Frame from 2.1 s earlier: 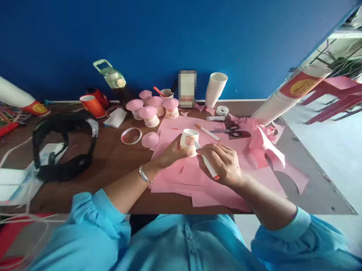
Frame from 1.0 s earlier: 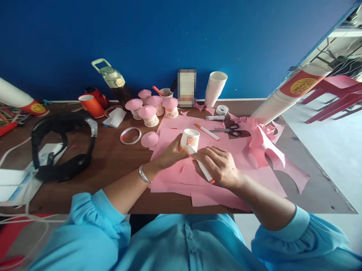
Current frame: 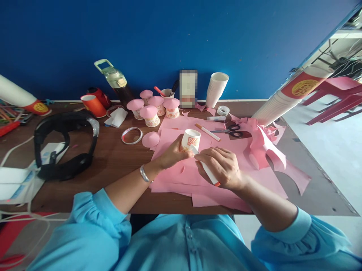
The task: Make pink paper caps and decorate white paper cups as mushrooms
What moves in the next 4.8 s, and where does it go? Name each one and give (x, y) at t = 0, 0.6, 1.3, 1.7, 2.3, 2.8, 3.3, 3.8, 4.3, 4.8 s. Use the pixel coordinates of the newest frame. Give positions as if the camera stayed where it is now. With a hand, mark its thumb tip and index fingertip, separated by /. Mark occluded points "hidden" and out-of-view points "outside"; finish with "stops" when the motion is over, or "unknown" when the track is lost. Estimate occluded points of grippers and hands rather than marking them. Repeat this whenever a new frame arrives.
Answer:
small white printed paper cup: (191, 142) (191, 142) (191, 143) (192, 143) (192, 143) (191, 142) (187, 138) (184, 136) (194, 141) (192, 137)
white marker with red end: (208, 172) (204, 169) (208, 167) (206, 169) (206, 167) (208, 172) (206, 173) (211, 142) (215, 136) (218, 134)
left hand: (196, 153)/(193, 141) (197, 154)/(193, 141) (197, 154)/(194, 140) (197, 155)/(192, 142) (197, 155)/(193, 140) (196, 155)/(193, 141) (193, 150)/(190, 141) (196, 145)/(183, 132) (196, 153)/(190, 132) (196, 151)/(193, 136)
right hand: (199, 159)/(195, 159) (197, 160)/(193, 159) (201, 156)/(197, 156) (198, 158)/(195, 159) (198, 157)/(196, 157) (198, 158)/(196, 160) (196, 165)/(193, 163) (197, 151)/(199, 138) (196, 148)/(204, 132) (203, 143)/(209, 128)

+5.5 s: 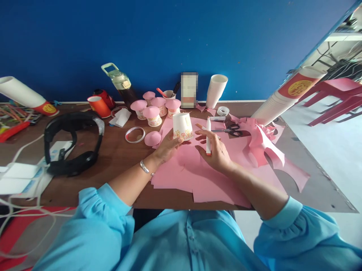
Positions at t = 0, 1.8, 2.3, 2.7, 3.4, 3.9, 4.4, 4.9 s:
small white printed paper cup: (182, 126) (170, 125) (168, 122) (170, 126) (180, 139) stops
white marker with red end: (209, 137) (204, 139) (203, 140) (202, 140) (202, 130) (203, 129) (200, 130) (199, 127)
red marker cap: hidden hidden hidden hidden hidden (175, 126) (177, 120) (188, 121)
left hand: (183, 138)/(187, 130) (176, 134)/(166, 127) (173, 132)/(164, 124) (175, 134)/(166, 128) (174, 147)/(177, 138) (176, 129)/(176, 129) (177, 121)/(180, 120) (189, 123)/(192, 122)
right hand: (197, 147)/(198, 134) (199, 145)/(197, 140) (198, 146)/(195, 140) (197, 146)/(194, 139) (198, 145)/(194, 132) (202, 140)/(194, 133) (204, 137)/(198, 129) (206, 134)/(201, 126)

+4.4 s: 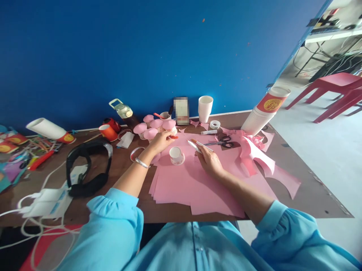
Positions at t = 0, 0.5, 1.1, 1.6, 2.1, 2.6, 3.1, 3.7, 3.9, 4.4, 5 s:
white marker with red end: (194, 146) (194, 144) (191, 147) (196, 141) (193, 139) (196, 135) stops
red marker cap: (174, 138) (182, 140) (183, 144) (189, 137) (187, 138) (187, 133) stops
white and blue glue tube: (209, 132) (209, 132) (209, 132) (209, 132) (209, 132) (209, 132) (209, 132) (209, 132) (209, 132) (206, 132) (185, 137)
left hand: (174, 139)/(176, 138) (183, 142)/(186, 140) (182, 144)/(186, 145) (177, 140)/(176, 124) (180, 164)/(174, 148) (179, 164)/(175, 152) (180, 164)/(177, 153) (155, 164)/(154, 152) (156, 163)/(155, 151) (157, 157)/(157, 147) (173, 137)/(174, 133)
right hand: (198, 153)/(193, 146) (199, 149)/(195, 142) (197, 151)/(194, 147) (201, 147)/(196, 144) (198, 139)/(197, 141) (207, 149)/(201, 146) (207, 142)/(204, 144) (202, 149)/(200, 148) (202, 148)/(199, 147) (211, 135)/(208, 136) (186, 135)/(183, 136)

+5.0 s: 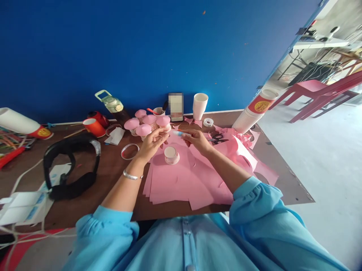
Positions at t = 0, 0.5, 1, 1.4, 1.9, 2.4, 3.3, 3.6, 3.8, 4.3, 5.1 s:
white and blue glue tube: (180, 134) (185, 136) (184, 133) (178, 136) (176, 145) (175, 127) (178, 143) (177, 146) (181, 149) (181, 152) (182, 154)
left hand: (169, 134)/(169, 130) (169, 133)/(171, 134) (173, 142)/(176, 138) (174, 139)/(173, 134) (180, 148)/(179, 143) (186, 171)/(189, 164) (180, 156)/(174, 145) (177, 149)/(175, 147) (181, 152)/(177, 152) (183, 155)/(179, 153) (185, 157)/(181, 156)
right hand: (181, 132)/(178, 133) (185, 136)/(184, 136) (189, 132)/(189, 138) (182, 140)/(181, 135) (187, 142)/(182, 141) (184, 125)/(180, 128) (189, 139)/(185, 144) (185, 150)/(184, 146) (191, 148)/(189, 158) (191, 146)/(189, 162) (192, 149)/(189, 163)

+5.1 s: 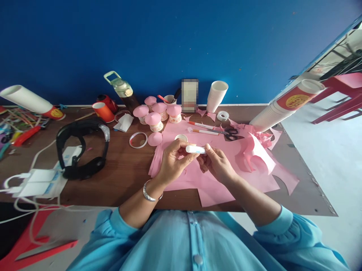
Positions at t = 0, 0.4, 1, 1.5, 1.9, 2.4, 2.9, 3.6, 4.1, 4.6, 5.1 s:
small white printed paper cup: (181, 140) (181, 143) (189, 144) (191, 148) (191, 149) (189, 148) (187, 146) (185, 145) stops
white and blue glue tube: (195, 150) (214, 134) (213, 133) (204, 139) (206, 137) (205, 139) (205, 142) (205, 143) (206, 143) (197, 154) (194, 159)
left hand: (198, 154)/(193, 151) (183, 154)/(173, 138) (193, 151)/(190, 137) (191, 152)/(191, 142) (189, 152)/(191, 143) (191, 151)/(189, 143) (190, 149)/(187, 142) (189, 148)/(185, 140) (188, 147)/(183, 139) stops
right hand: (206, 145)/(200, 159) (222, 130)/(218, 135) (208, 134)/(209, 134) (198, 141)/(200, 139) (199, 138)/(201, 138) (199, 141)/(200, 140) (198, 143)/(201, 141) (197, 144)/(200, 143) (198, 144)/(201, 142) (191, 154)/(190, 150) (188, 157)/(186, 154)

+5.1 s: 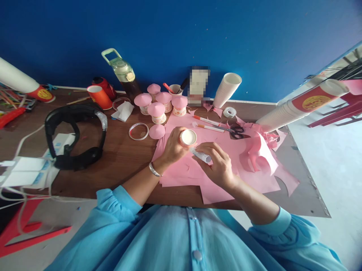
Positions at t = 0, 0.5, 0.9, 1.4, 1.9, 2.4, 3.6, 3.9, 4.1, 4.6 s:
small white printed paper cup: (188, 138) (188, 139) (189, 139) (189, 139) (191, 139) (191, 139) (193, 139) (190, 141) (191, 144) (192, 146)
white and blue glue tube: (202, 157) (195, 158) (194, 156) (193, 155) (193, 153) (196, 150) (196, 148) (199, 146) (204, 138) (200, 129)
left hand: (189, 142)/(187, 133) (190, 141)/(188, 134) (188, 141)/(188, 135) (187, 140)/(189, 135) (188, 140)/(190, 135) (188, 139)/(190, 136) (188, 139)/(191, 138) (194, 144)/(193, 138) (196, 149)/(194, 139) (196, 150)/(196, 138)
right hand: (195, 154)/(194, 151) (191, 157)/(189, 154) (188, 155)/(188, 151) (187, 155)/(187, 152) (187, 152)/(188, 150) (190, 148)/(191, 146) (189, 147)/(191, 145) (192, 145)/(193, 143) (197, 139)/(199, 136) (195, 132)/(196, 129)

